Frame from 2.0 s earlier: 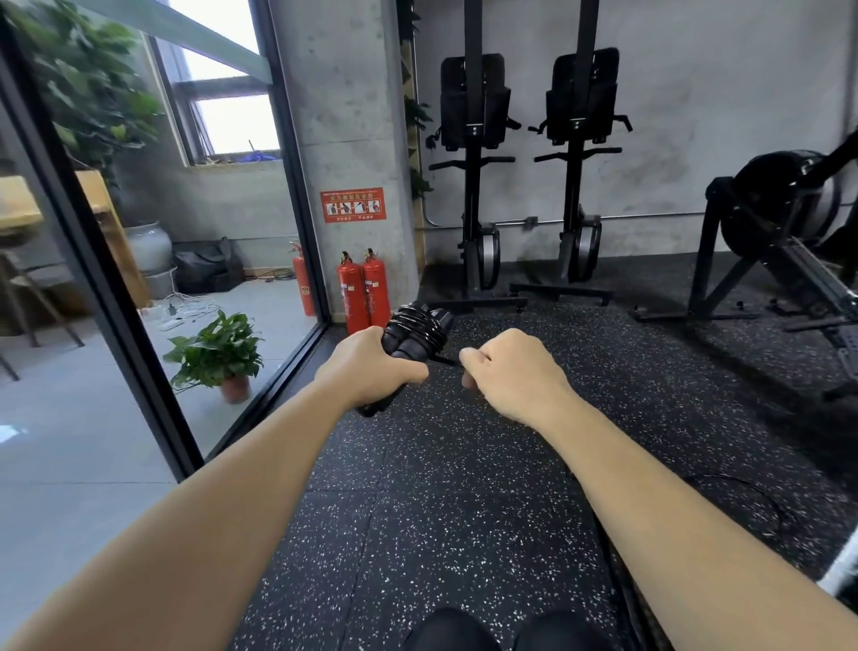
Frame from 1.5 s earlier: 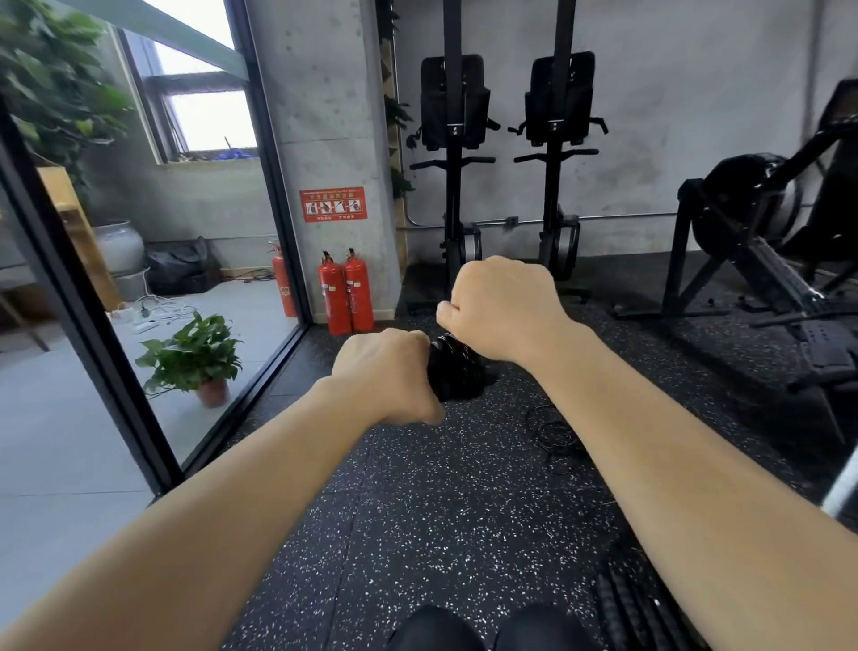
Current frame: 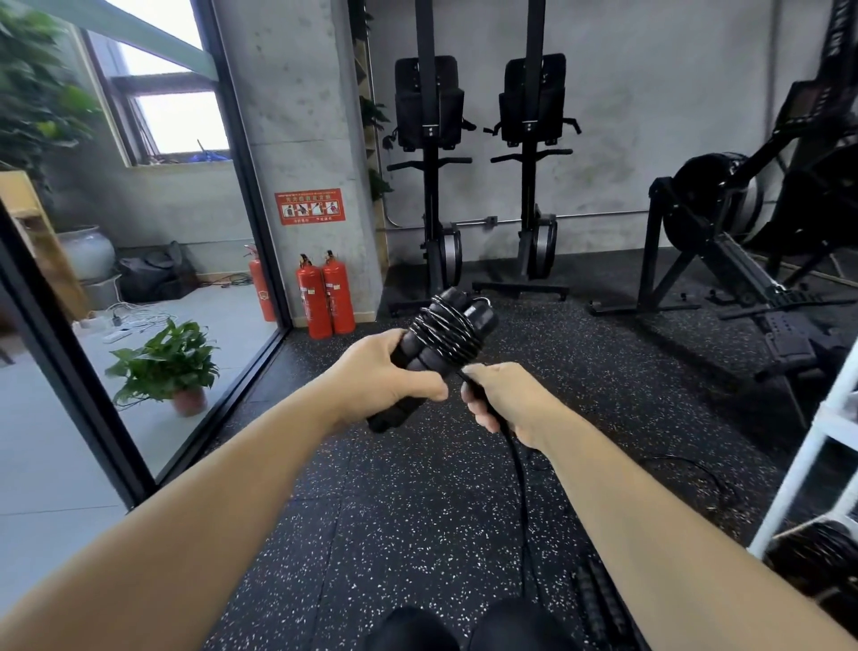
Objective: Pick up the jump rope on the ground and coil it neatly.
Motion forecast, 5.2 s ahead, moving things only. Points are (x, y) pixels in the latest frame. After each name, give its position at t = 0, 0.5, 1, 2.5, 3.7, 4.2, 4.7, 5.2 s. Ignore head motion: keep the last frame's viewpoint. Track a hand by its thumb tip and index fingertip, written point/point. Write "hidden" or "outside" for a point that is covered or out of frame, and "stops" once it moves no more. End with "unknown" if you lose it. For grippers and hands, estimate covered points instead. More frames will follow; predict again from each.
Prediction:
black jump rope: (432, 349) (396, 356) (430, 378) (497, 404) (413, 360) (451, 406) (464, 412) (479, 373)
left hand: (442, 398)/(426, 371) (413, 388)/(390, 388) (429, 414)/(404, 389) (467, 456)/(464, 417) (409, 395)/(381, 384) (421, 421)/(412, 392) (438, 426)/(426, 392) (470, 419)/(444, 384)
right hand: (462, 369)/(465, 399) (438, 365)/(443, 412) (417, 318)/(453, 351) (506, 381)/(494, 389) (439, 361)/(454, 396) (416, 328)/(465, 352) (416, 320)/(478, 347) (500, 334)/(489, 392)

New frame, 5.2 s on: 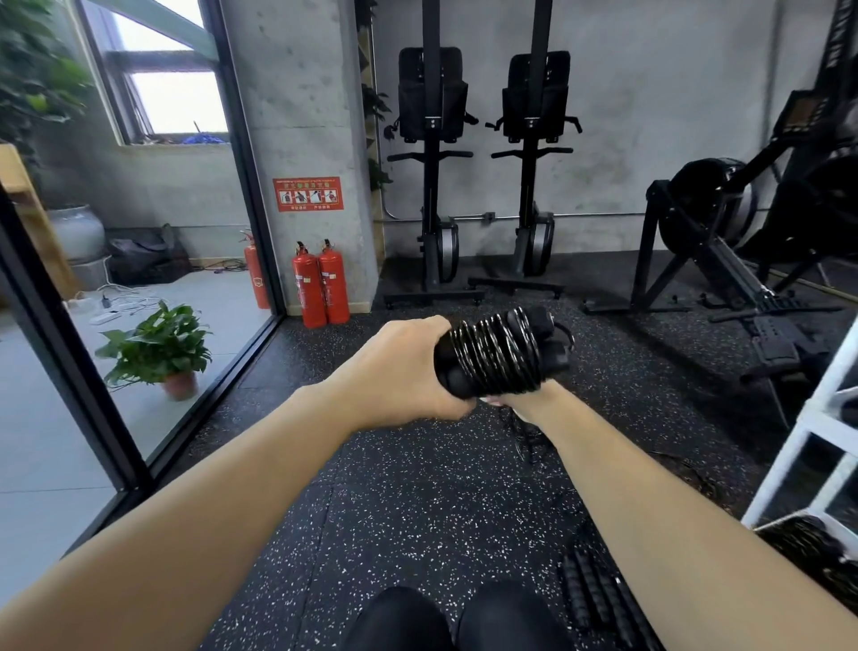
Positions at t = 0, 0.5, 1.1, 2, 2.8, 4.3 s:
black jump rope: (483, 360) (432, 319) (399, 324) (450, 408) (477, 356) (416, 315)
left hand: (474, 402)/(450, 368) (441, 377)/(429, 357) (402, 369)/(375, 364) (413, 415)/(420, 378) (446, 404)/(454, 350) (411, 353)/(428, 355)
right hand: (503, 323)/(490, 380) (448, 373)/(463, 399) (440, 361)/(448, 396) (423, 367)/(490, 335) (442, 319)/(472, 363) (438, 335)/(450, 357)

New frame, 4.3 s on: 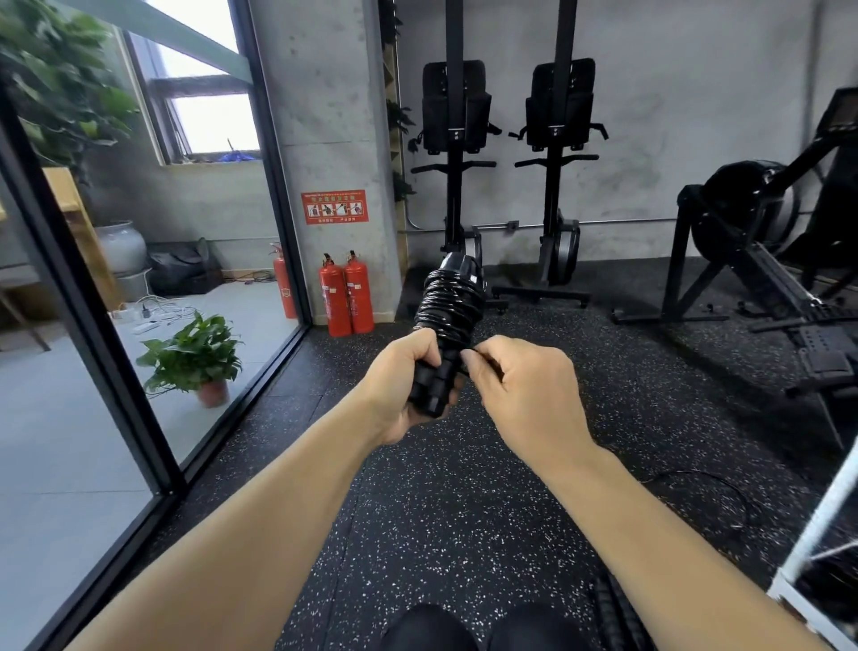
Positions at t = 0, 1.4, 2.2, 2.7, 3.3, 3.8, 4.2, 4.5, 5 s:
black jump rope: (445, 329) (433, 334) (438, 349) (459, 335) (454, 344) (498, 388) (560, 460) (631, 512) (716, 609)
left hand: (440, 367)/(457, 369) (437, 342)/(456, 365) (449, 365)/(465, 385) (471, 344)/(491, 365) (467, 326)/(490, 374) (494, 373)/(498, 405) (555, 452)/(557, 465) (632, 503)/(637, 522) (721, 589)/(727, 605)
right hand: (468, 350)/(480, 371) (435, 359)/(449, 364) (459, 360)/(460, 353) (492, 334)/(493, 326) (487, 328)/(488, 335) (504, 391)/(505, 389) (561, 458)/(571, 457) (630, 506)/(648, 505) (727, 602)/(747, 617)

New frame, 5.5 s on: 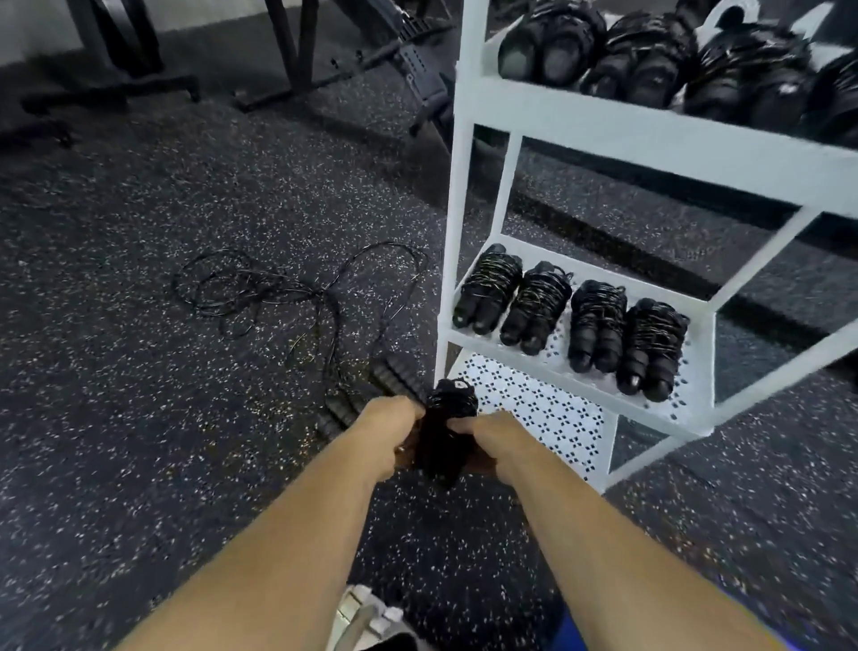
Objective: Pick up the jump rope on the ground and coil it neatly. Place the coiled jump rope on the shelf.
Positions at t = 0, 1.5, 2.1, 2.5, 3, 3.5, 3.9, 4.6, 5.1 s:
black jump rope: (446, 430) (468, 375) stops
black jump rope: (331, 425) (331, 425) (331, 425) (331, 425) (338, 448) (330, 444) (314, 461) (275, 457) (43, 451)
left hand: (419, 419)/(431, 422) (397, 400)/(407, 374) (219, 424)/(237, 388) (224, 443)/(237, 415) (239, 467)/(251, 440) (234, 471)/(246, 446) (213, 480)/(226, 456) (194, 478)/(205, 460) outside

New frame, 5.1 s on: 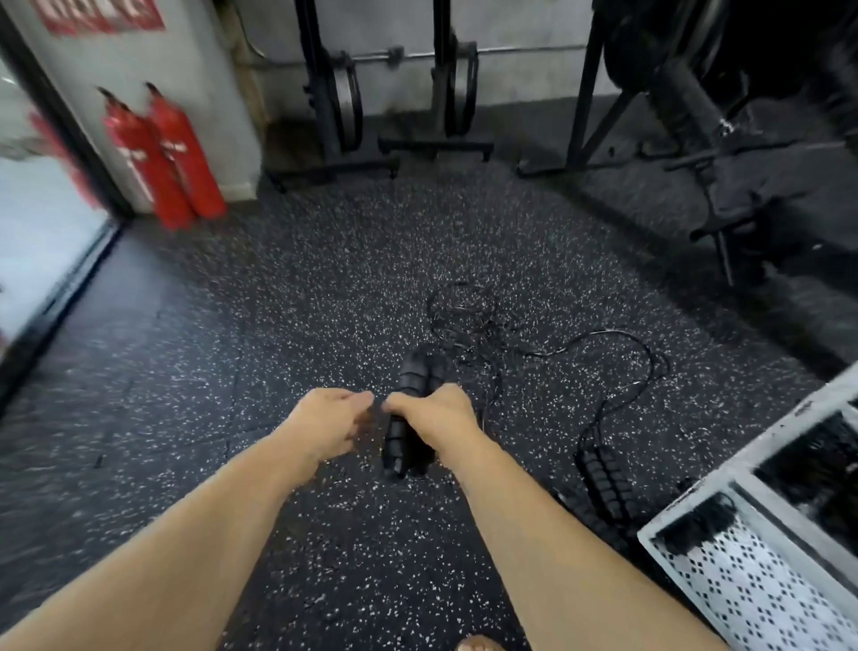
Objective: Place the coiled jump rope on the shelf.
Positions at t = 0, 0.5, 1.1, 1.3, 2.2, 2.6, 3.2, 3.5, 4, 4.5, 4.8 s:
black jump rope: (413, 413) (328, 418) (277, 397) (241, 387) (144, 245) outside outside outside outside outside outside
left hand: (369, 394)/(376, 408) (329, 376)/(352, 394) (295, 328)/(324, 347) (286, 328)/(320, 314) (151, 303)/(163, 188) (25, 301)/(41, 114) outside outside outside (38, 271)/(46, 261) outside
right hand: (380, 401)/(407, 402) (272, 400)/(327, 399) (208, 359)/(310, 354) (184, 353)/(270, 333) (222, 155)/(235, 192) (189, 163)/(171, 255) (233, 160)/(258, 244) (253, 175)/(294, 255) (279, 307)/(294, 360) (177, 205)/(223, 275) (376, 241)/(401, 289)

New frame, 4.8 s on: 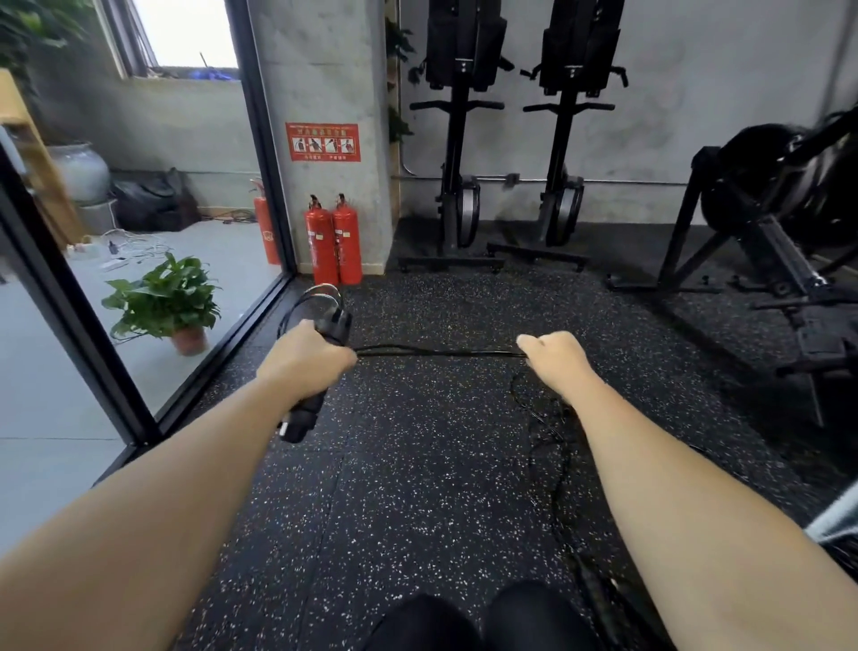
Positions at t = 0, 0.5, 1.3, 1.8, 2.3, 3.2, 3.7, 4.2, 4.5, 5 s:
black jump rope: (316, 373) (442, 353) (417, 407) (412, 411) (434, 421) (424, 438) (435, 428) (433, 407) (398, 351) (386, 363)
left hand: (349, 361)/(331, 358) (469, 347)/(473, 345) (448, 403)/(436, 388) (434, 417)/(431, 391) (448, 442)/(447, 394) (476, 443)/(441, 408) (479, 437)/(453, 406) (470, 413)/(452, 384) (413, 373)/(388, 351) (395, 359)/(395, 332)
right hand: (523, 338)/(534, 364) (472, 310)/(487, 337) (559, 324)/(548, 325) (537, 374)/(522, 375) (466, 367)/(489, 411) (518, 347)/(505, 369) (456, 393)/(464, 417) (465, 373)/(484, 419) (496, 343)/(529, 393) (443, 303)/(486, 338)

